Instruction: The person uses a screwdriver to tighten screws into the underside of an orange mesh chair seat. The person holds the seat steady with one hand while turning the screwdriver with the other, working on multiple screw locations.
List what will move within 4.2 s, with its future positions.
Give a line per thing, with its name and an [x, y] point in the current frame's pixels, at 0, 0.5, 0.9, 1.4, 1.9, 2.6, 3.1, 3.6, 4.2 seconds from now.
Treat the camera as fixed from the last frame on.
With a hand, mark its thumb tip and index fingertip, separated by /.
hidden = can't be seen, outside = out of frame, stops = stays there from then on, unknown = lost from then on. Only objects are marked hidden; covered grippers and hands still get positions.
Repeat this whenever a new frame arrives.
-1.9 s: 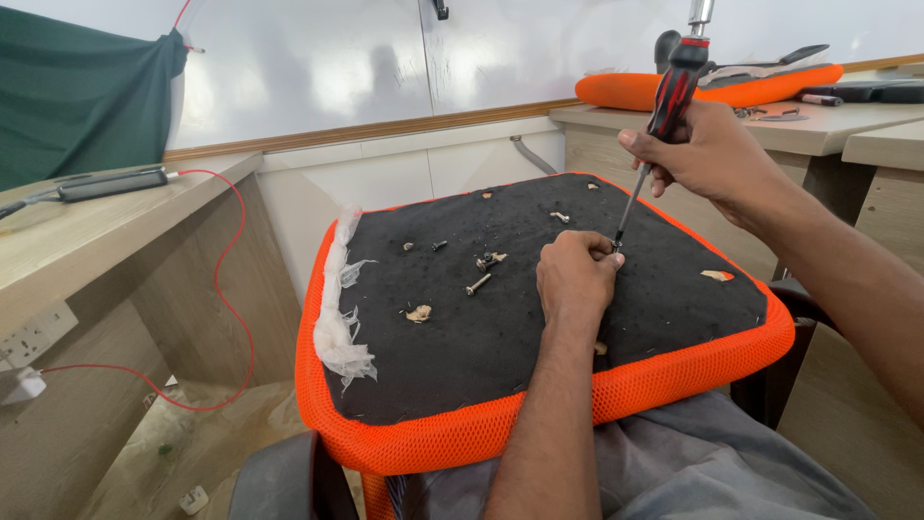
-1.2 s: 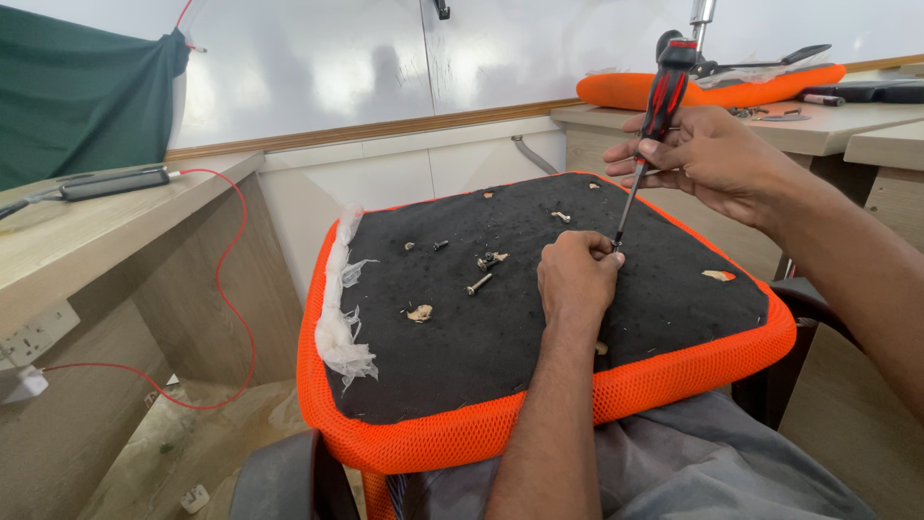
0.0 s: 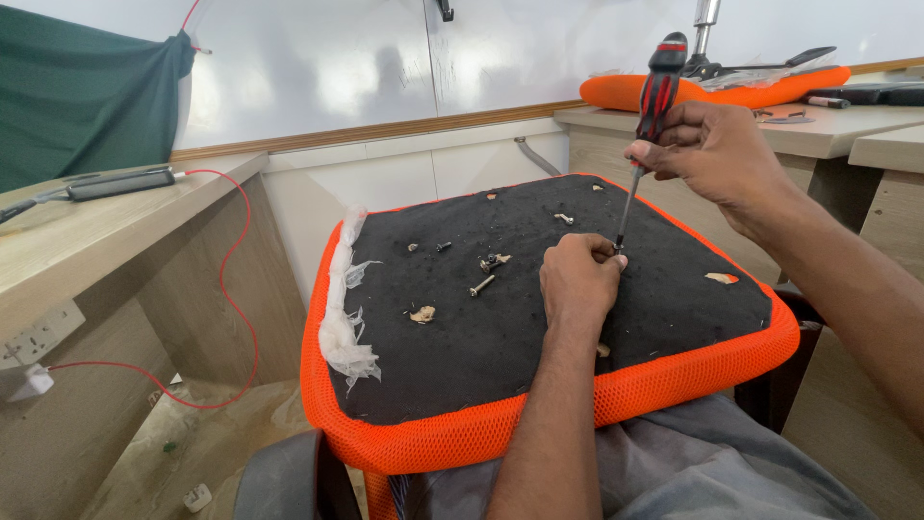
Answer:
right hand: [639, 156]/[647, 140] [637, 154]/[650, 144] [638, 150]/[630, 140] [647, 147]/[634, 133] [639, 155]/[633, 144] [642, 148]/[626, 135] [646, 147]/[632, 138] [647, 147]/[636, 140] [639, 154]/[644, 140]

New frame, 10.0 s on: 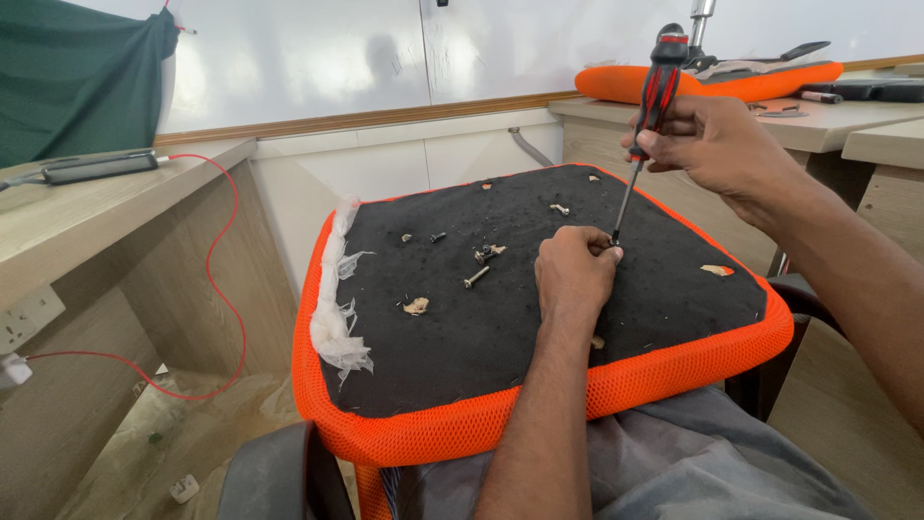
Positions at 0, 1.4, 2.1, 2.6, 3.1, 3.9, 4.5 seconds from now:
right hand: [643, 141]/[636, 125] [653, 140]/[636, 127] [646, 152]/[656, 145] [644, 145]/[647, 139] [648, 136]/[639, 126] [640, 150]/[643, 143] [646, 142]/[638, 132]

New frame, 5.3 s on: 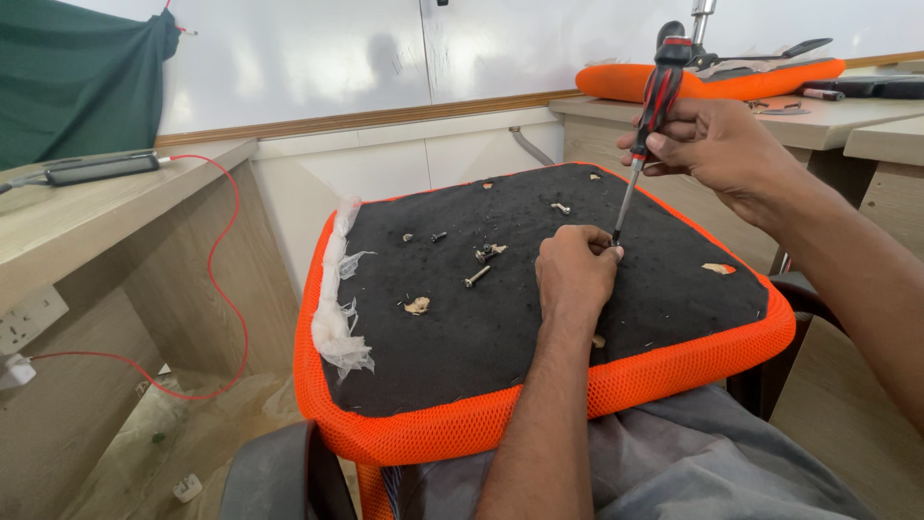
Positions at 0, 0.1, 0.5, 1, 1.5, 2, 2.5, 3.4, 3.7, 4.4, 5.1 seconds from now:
right hand: [650, 139]/[636, 123] [648, 140]/[639, 127] [644, 139]/[631, 122] [647, 133]/[637, 119] [649, 145]/[644, 127] [646, 152]/[652, 138] [645, 145]/[648, 135] [649, 141]/[648, 132] [655, 137]/[654, 129] [655, 126]/[640, 126] [646, 144]/[652, 125]

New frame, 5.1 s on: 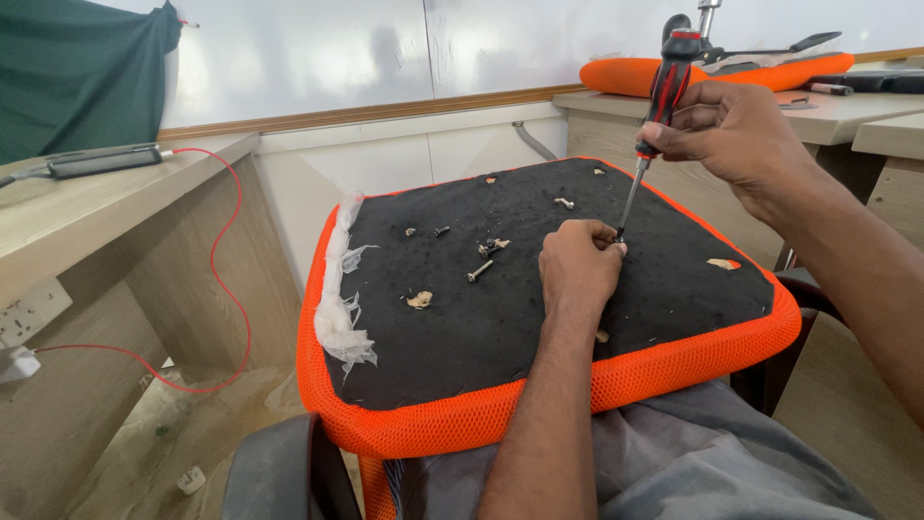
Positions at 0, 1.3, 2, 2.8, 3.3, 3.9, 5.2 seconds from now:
right hand: [650, 138]/[656, 118] [658, 132]/[645, 121] [653, 135]/[661, 125] [651, 124]/[643, 112] [653, 133]/[641, 118] [649, 144]/[654, 130] [654, 149]/[636, 119]

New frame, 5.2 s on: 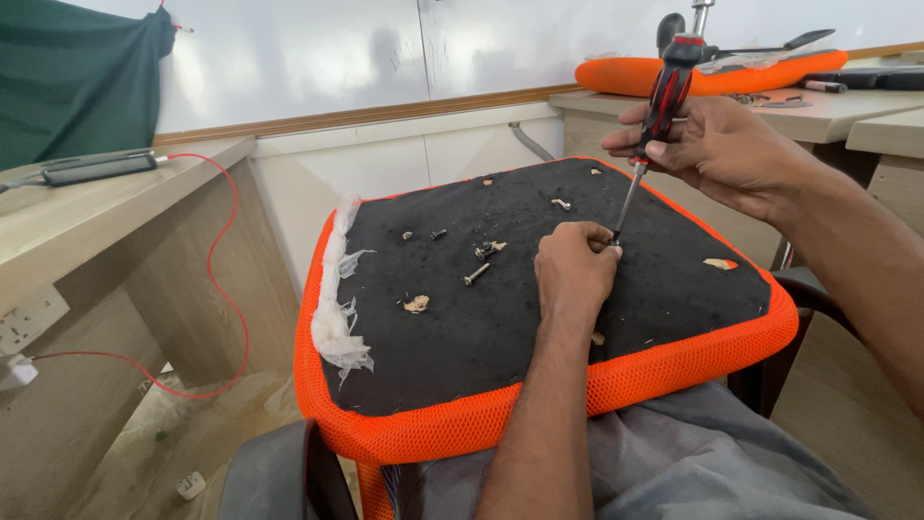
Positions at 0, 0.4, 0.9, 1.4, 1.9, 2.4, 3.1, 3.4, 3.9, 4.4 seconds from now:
right hand: [650, 151]/[632, 121] [636, 145]/[621, 129] [640, 161]/[642, 142] [641, 149]/[635, 134] [646, 144]/[641, 132] [642, 149]/[642, 144] [657, 122]/[648, 124] [655, 142]/[658, 135] [654, 145]/[652, 133] [647, 149]/[650, 129]

